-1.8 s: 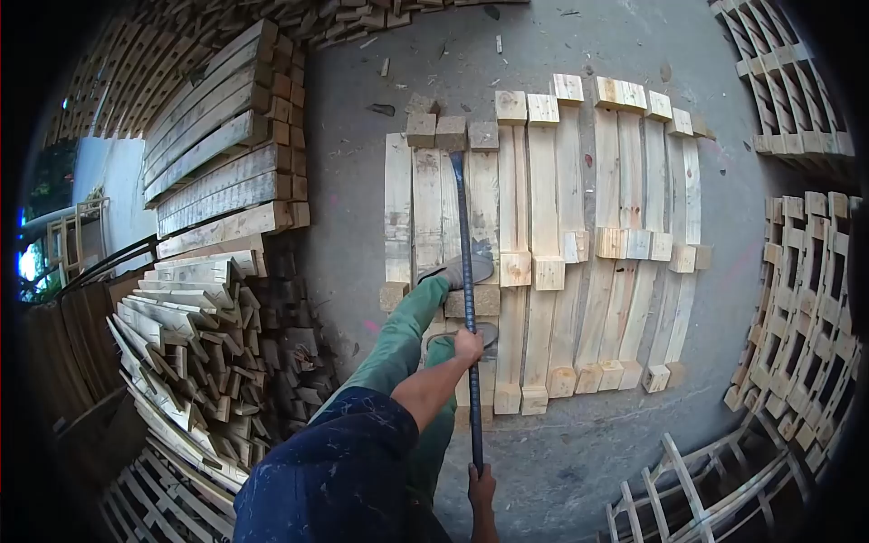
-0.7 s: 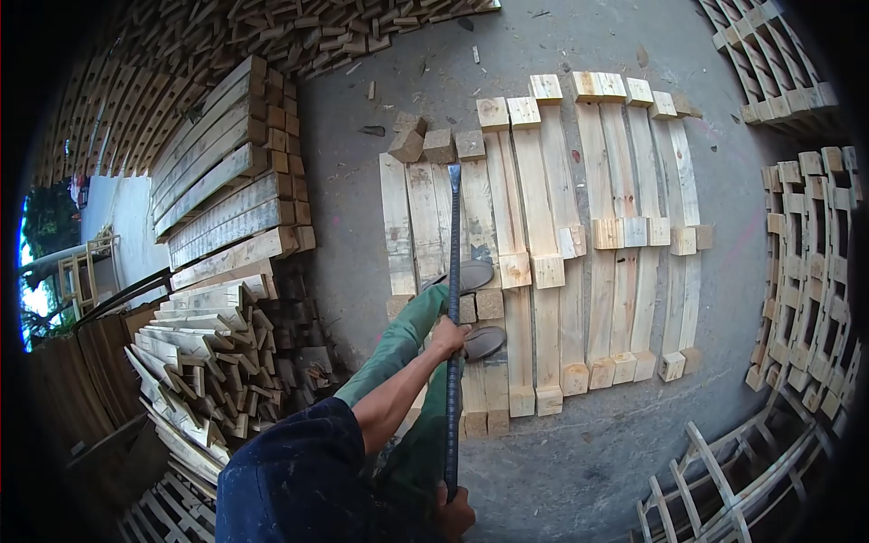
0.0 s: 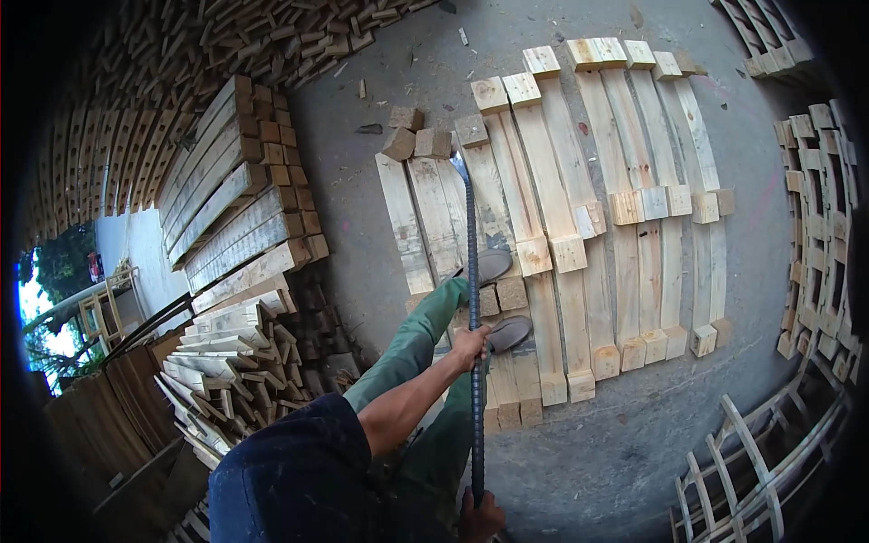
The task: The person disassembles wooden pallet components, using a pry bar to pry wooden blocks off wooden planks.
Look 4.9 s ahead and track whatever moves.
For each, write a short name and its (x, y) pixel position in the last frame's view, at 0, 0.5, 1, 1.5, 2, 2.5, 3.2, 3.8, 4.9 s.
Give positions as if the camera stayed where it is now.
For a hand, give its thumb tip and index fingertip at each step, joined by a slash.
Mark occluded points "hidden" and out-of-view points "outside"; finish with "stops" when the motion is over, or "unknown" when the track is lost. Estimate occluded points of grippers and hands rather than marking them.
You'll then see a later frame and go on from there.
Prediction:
steel pry bar: (475, 319) (498, 281) (446, 279) (510, 327) (515, 301) (512, 327) (536, 342) (534, 298) (528, 293)
gray-topped wooden block: (471, 130) (471, 130) (471, 130) (471, 130) (471, 130) (471, 130) (471, 130) (471, 130) (469, 111)
left hand: (491, 326)/(484, 331) (518, 300)/(515, 305) (459, 250)/(452, 259) (531, 329)/(525, 338) (528, 319)/(525, 324) (527, 298)/(522, 312) (543, 319)/(538, 329) (541, 300)/(538, 306) (534, 297)/(527, 301)
right hand: (471, 490)/(484, 495) (534, 422)/(543, 426) (482, 465)/(498, 463) (509, 540)/(524, 542) (544, 483)/(552, 490) (508, 524)/(529, 521) (547, 523)/(561, 515) (571, 466)/(578, 471) (548, 456)/(558, 457)

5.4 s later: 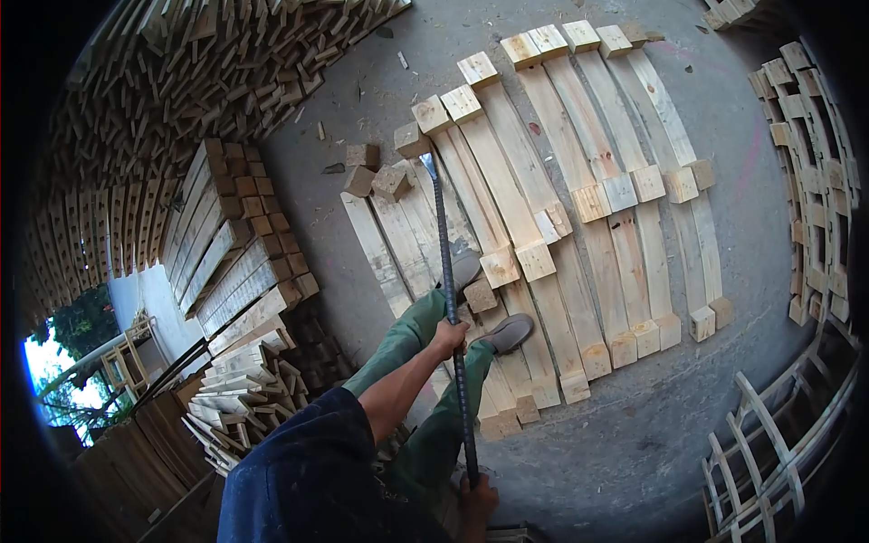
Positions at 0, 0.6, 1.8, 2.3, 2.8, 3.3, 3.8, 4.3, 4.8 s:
steel pry bar: (452, 315) (455, 325) (443, 309) (393, 277) (489, 382) (481, 324) (485, 322) (491, 351) (494, 308)
gray-topped wooden block: (411, 140) (412, 140) (405, 127) (411, 86) stops
left hand: (470, 323)/(463, 328) (472, 316)/(463, 319) (459, 299)/(453, 302) (417, 247)/(407, 255) (511, 359)/(505, 365) (492, 296)/(487, 300) (491, 288)/(490, 294) (505, 318)/(500, 326) (506, 297)/(502, 308)
right hand: (464, 477)/(478, 481) (465, 494)/(482, 500) (463, 469)/(476, 473) (421, 485)/(445, 478) outside (503, 508)/(517, 508) (514, 493)/(526, 492) (494, 536)/(516, 532) (521, 505)/(534, 508)

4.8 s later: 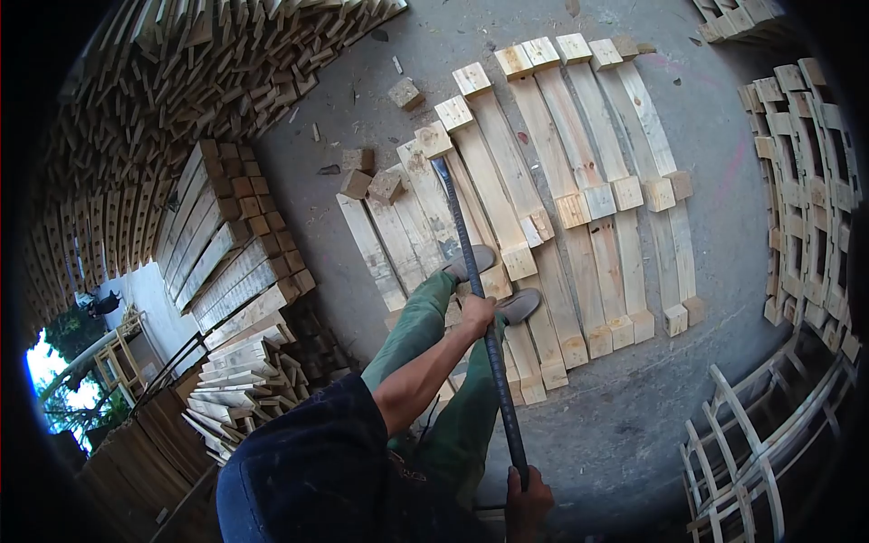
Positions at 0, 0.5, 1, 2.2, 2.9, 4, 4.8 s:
steel pry bar: (485, 315) (497, 301) (474, 325) (495, 296) (486, 302) (478, 321) (517, 474)
pale wooden block: (433, 140) (434, 136) (435, 143) (428, 135) (436, 135) (421, 116) (421, 116)
left hand: (494, 303)/(491, 311) (507, 302)/(506, 310) (489, 296)/(483, 303) (501, 299)/(492, 300) (495, 283)/(493, 293) (482, 284)/(471, 288) (377, 291)/(374, 300)
right hand: (510, 475)/(520, 478) (528, 455)/(537, 458) (478, 470)/(493, 475) (525, 429)/(533, 433) (507, 445)/(518, 454) (507, 514)/(531, 503) (565, 533)/(594, 514)

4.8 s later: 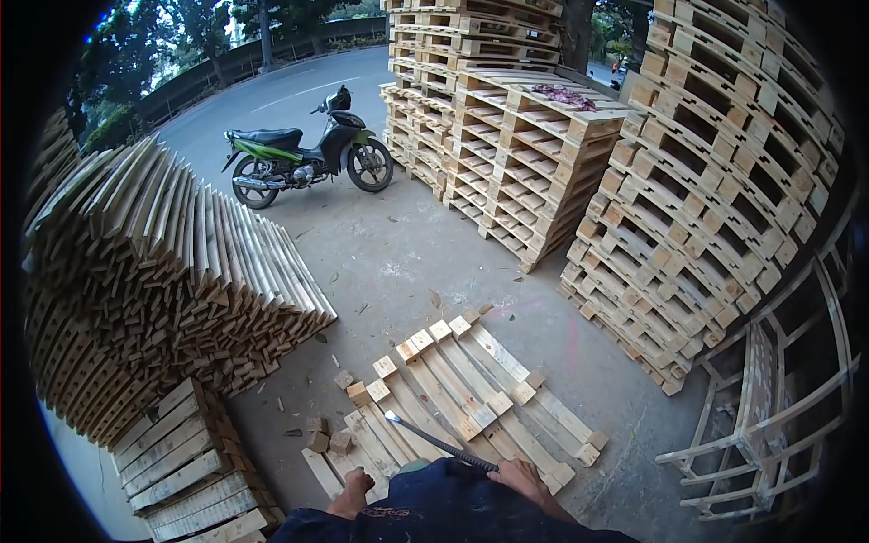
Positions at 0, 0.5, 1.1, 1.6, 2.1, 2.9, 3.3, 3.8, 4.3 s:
steel pry bar: (445, 447) (490, 458) (434, 443) (421, 443) (442, 447) (471, 459) (474, 467) (465, 449) (469, 445)
left hand: (364, 467)/(364, 470) (410, 508)/(402, 502) (371, 436)/(374, 442) (371, 446)/(372, 454) (376, 454)/(377, 463) (433, 456)/(434, 465) (476, 464)/(481, 471) (468, 448)/(467, 454) (475, 452)/(471, 457)
right hand: (491, 476)/(504, 471) (513, 477)/(524, 470) (477, 459)/(494, 455) (470, 460)/(488, 456) (488, 466)/(505, 462) (524, 500)/(537, 496) (532, 506)/(539, 504) (510, 498)/(519, 495) (519, 479)/(523, 483)

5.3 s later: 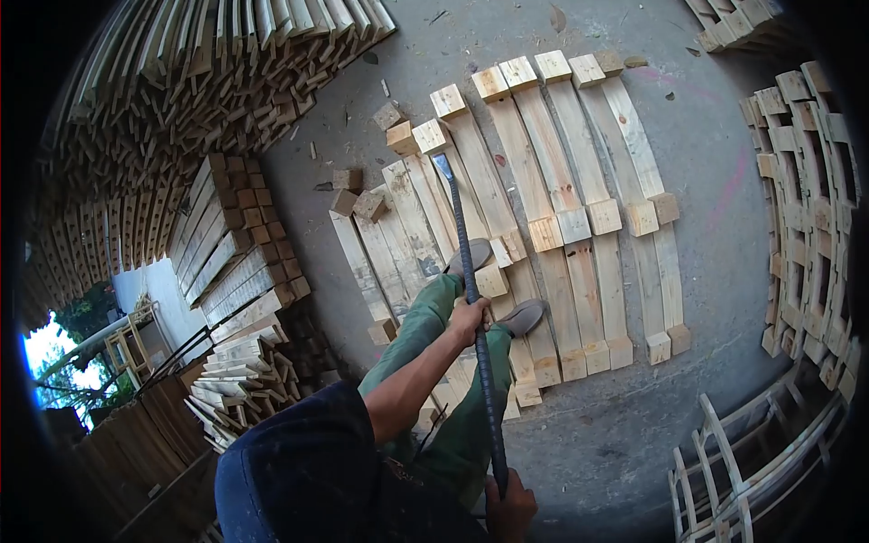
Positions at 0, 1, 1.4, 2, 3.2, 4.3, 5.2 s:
steel pry bar: (477, 319) (467, 290) (449, 290) (477, 320) (466, 289) (496, 280) (527, 294)
pale wooden block: (429, 136) (422, 116) (434, 123) (464, 156) (426, 106) stops
left hand: (490, 298)/(485, 303) (484, 288)/(478, 294) (464, 269)/(457, 287) (481, 286)/(476, 300) (472, 259)/(468, 268) (511, 265)/(506, 271) (532, 267)/(527, 276)
right hand: (491, 482)/(503, 485) (482, 460)/(496, 474) (444, 445)/(460, 456) (481, 460)/(498, 462) (475, 442)/(488, 450) (499, 472)/(515, 475) (529, 482)/(546, 482)

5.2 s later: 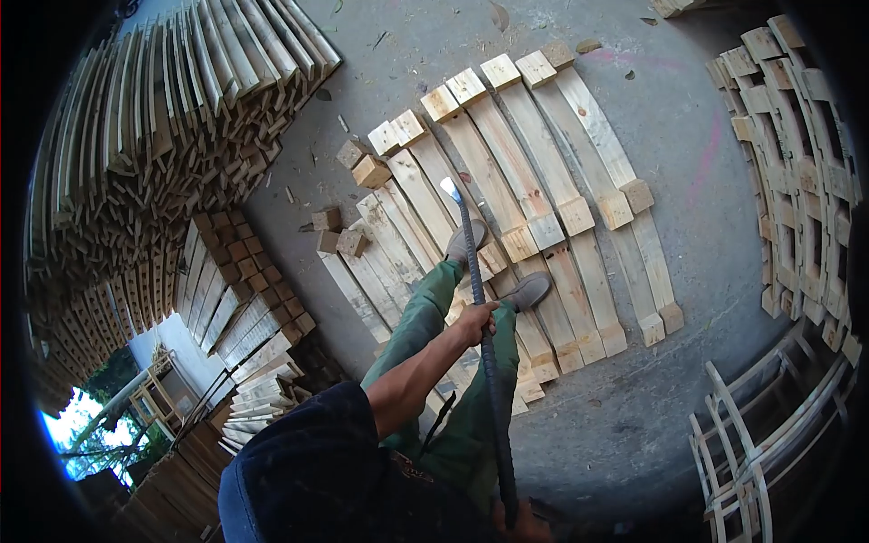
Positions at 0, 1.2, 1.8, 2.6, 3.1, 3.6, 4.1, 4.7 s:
steel pry bar: (486, 337) (454, 281) (448, 278) (454, 273) (479, 256) (474, 279) (473, 235) (490, 251)
pale wooden block: (407, 128) (399, 115) (405, 120) (414, 115) (404, 105) (400, 91) stops
left hand: (496, 300)/(492, 310) (465, 267)/(461, 274) (457, 260)/(454, 275) (462, 237)/(460, 246) (490, 255)/(485, 260) (493, 263)/(490, 274) (488, 194)/(486, 211) (497, 210)/(492, 224)
right hand: (494, 496)/(511, 494) (481, 434)/(492, 440) (467, 432)/(481, 437) (476, 422)/(493, 435) (532, 389)/(542, 396) (476, 477)/(498, 481) (484, 439)/(508, 447) (509, 429)/(527, 437)

